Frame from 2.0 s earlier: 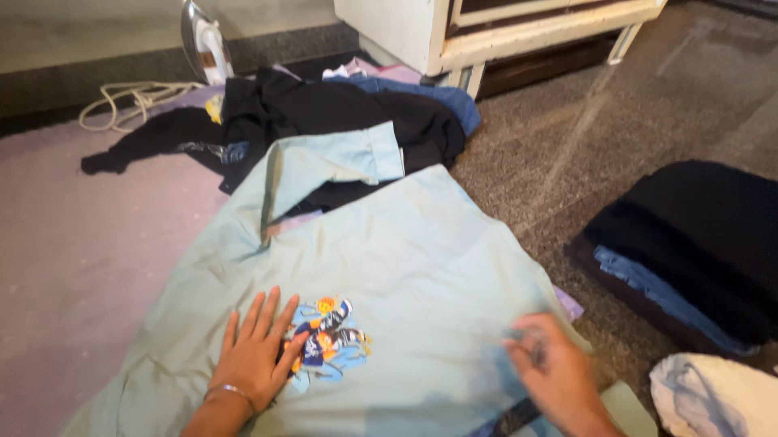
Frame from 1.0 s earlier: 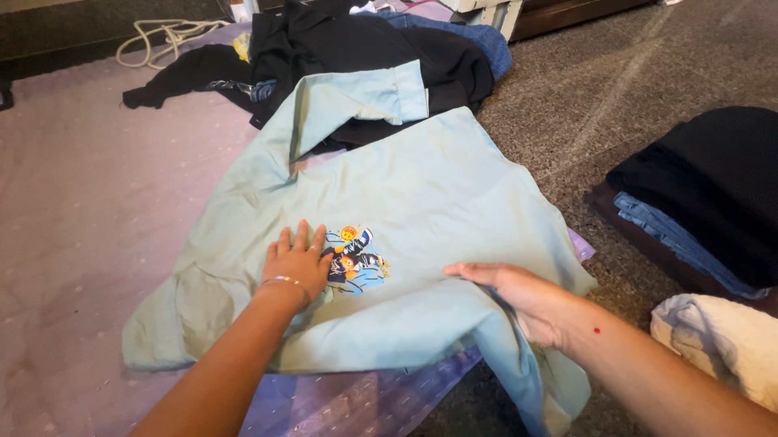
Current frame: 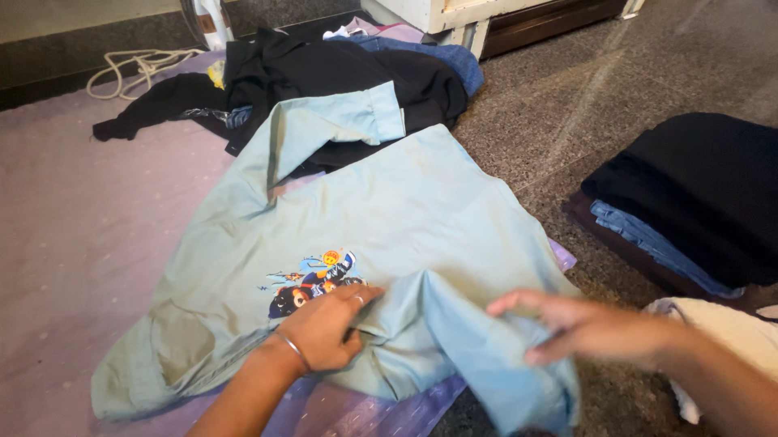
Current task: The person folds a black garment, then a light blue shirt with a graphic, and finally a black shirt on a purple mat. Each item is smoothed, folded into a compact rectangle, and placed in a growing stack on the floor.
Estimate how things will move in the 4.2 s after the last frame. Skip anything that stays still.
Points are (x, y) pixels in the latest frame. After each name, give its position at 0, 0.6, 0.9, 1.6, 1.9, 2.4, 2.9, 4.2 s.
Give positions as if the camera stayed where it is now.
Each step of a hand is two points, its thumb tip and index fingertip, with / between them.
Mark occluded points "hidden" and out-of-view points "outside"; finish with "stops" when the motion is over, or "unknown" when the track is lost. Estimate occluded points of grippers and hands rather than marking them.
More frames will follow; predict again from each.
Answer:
left hand: (355, 331)/(374, 294) (362, 334)/(353, 306) (359, 311)/(348, 310) (307, 325)/(284, 334) (294, 338)/(269, 351) (257, 358)/(217, 370) (317, 333)/(297, 339) (456, 319)/(452, 313)
right hand: (530, 356)/(492, 305) (557, 255)/(565, 255) (593, 224)/(589, 225) (521, 282)/(522, 292) (367, 381)/(379, 394) outside (452, 361)/(461, 376) (547, 279)/(572, 255)

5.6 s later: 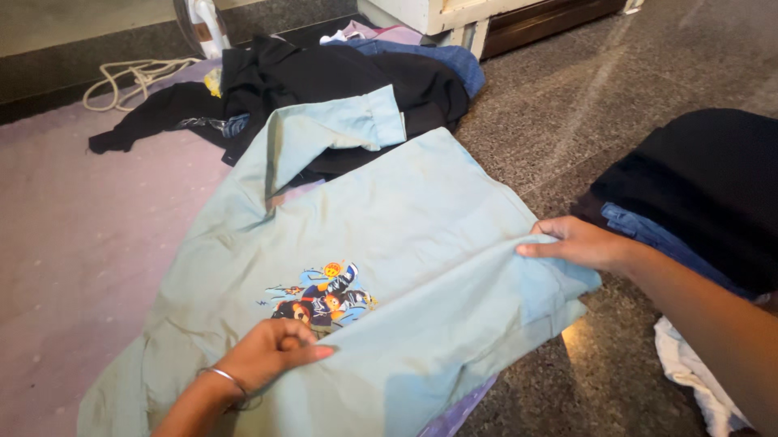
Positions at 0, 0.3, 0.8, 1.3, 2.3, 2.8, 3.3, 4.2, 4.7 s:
left hand: (325, 356)/(312, 359) (313, 361)/(297, 363) (438, 395)/(433, 357) (442, 400)/(450, 352) (286, 369)/(270, 367) (289, 415)/(294, 412) (282, 410)/(277, 420) outside (327, 360)/(306, 372)
right hand: (521, 250)/(522, 256) (517, 253)/(513, 233) (529, 296)/(524, 264) (541, 309)/(498, 277) (425, 387)/(435, 404) outside/(420, 434) outside outside (432, 291)/(424, 263)

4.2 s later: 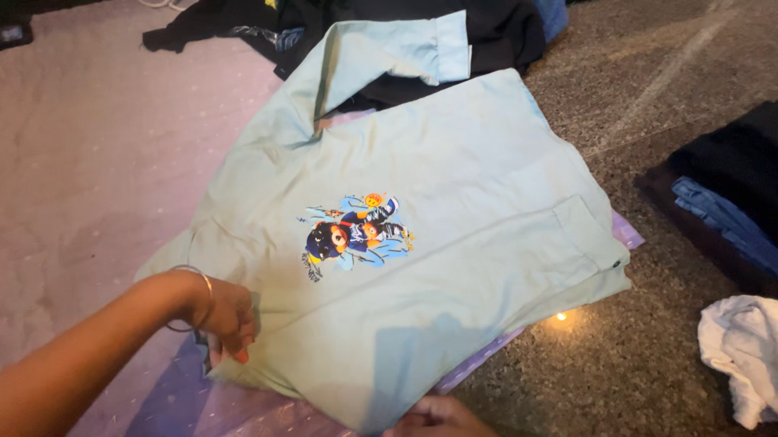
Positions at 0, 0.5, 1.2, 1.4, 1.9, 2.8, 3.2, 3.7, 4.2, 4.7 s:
light blue shirt with bear graphic: (389, 221) (390, 216) (383, 217) (387, 224) (375, 226) (373, 226) (379, 223) (375, 222) (386, 251) (392, 259)
left hand: (235, 354)/(240, 350) (358, 284)/(335, 290) (460, 379)/(452, 306) (488, 378)/(480, 308) (502, 346)/(498, 311) (503, 367)/(493, 305) (451, 348)/(465, 293) (332, 371)/(364, 324) (335, 406)/(361, 382) (350, 347)/(372, 330)
right hand: (392, 436)/(378, 419) (477, 241)/(472, 212) (540, 328)/(530, 262) (563, 318)/(549, 273) (525, 354)/(513, 292) (598, 271)/(571, 256) (630, 246)/(591, 226) (629, 252)/(595, 240) (643, 321)/(606, 313) (635, 387)/(600, 327)

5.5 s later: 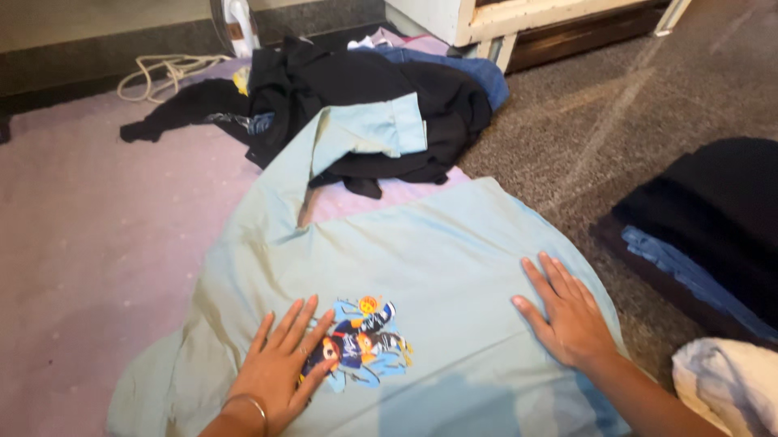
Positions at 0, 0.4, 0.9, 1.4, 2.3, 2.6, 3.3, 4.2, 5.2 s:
light blue shirt with bear graphic: (383, 322) (386, 285) (386, 285) (386, 293) (394, 294) (417, 290) (418, 292) (429, 298) (427, 298)
left hand: (328, 366)/(328, 313) (285, 315)/(312, 291) (331, 260)/(332, 223) (271, 170)/(249, 185) (323, 201)/(326, 183) (361, 297)/(375, 255) (352, 297)/(386, 271) (342, 235)/(343, 219) (311, 213)/(294, 225)
right hand: (519, 304)/(529, 261) (477, 258)/(488, 224) (452, 217)/(460, 185) (451, 218)/(459, 187) (425, 213)/(428, 183) (397, 207)/(412, 187) (453, 210)/(447, 200) (541, 225)/(537, 223) (484, 203)/(484, 206)

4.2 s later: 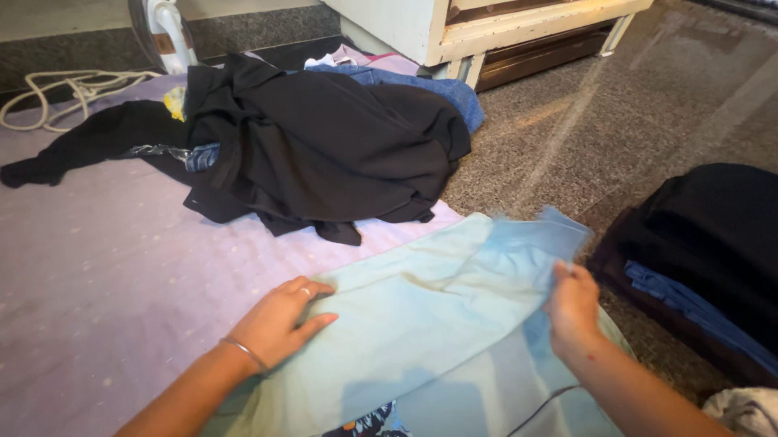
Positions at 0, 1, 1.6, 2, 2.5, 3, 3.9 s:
light blue shirt with bear graphic: (432, 358) (429, 357) (419, 357) (412, 358) (414, 378) (408, 370) (407, 368)
left hand: (333, 319)/(329, 293) (285, 287)/(264, 305) (258, 299)/(264, 278) (224, 436)/(252, 379) outside/(206, 399) (120, 421)/(142, 390) (315, 347)/(313, 295)
right hand: (555, 267)/(549, 264) (486, 245)/(484, 246) (473, 228)/(469, 221) (448, 310)/(436, 278) (471, 345)/(447, 300) (485, 321)/(479, 275) (473, 263)/(473, 231)

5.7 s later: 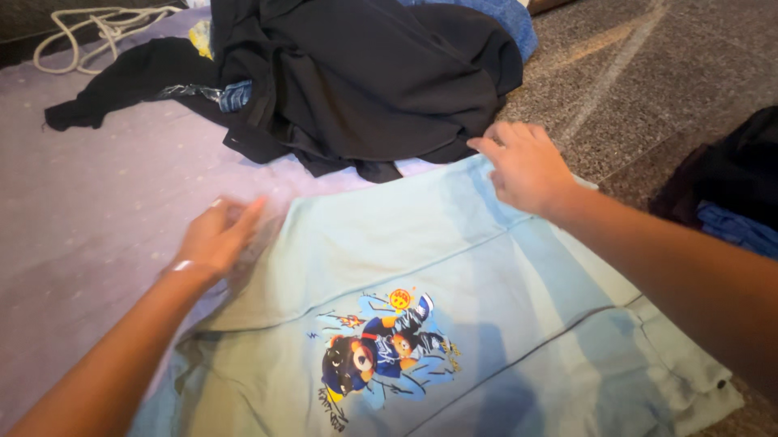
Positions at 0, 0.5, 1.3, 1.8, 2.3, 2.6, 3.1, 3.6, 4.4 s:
light blue shirt with bear graphic: (425, 316) (415, 333) (422, 398) (437, 400) (419, 371) (413, 366) (414, 366) (413, 358) (409, 316)
left hand: (259, 210)/(248, 226) (167, 345)/(155, 371) outside/(320, 404) outside/(402, 405) outside outside outside outside (330, 396)/(320, 349)
right hand: (495, 179)/(472, 145) (547, 311)/(535, 271) outside/(529, 380) outside/(644, 409) outside/(667, 433) outside/(660, 405) (740, 422)/(690, 393) (696, 344)/(669, 332) (618, 270)/(627, 264)

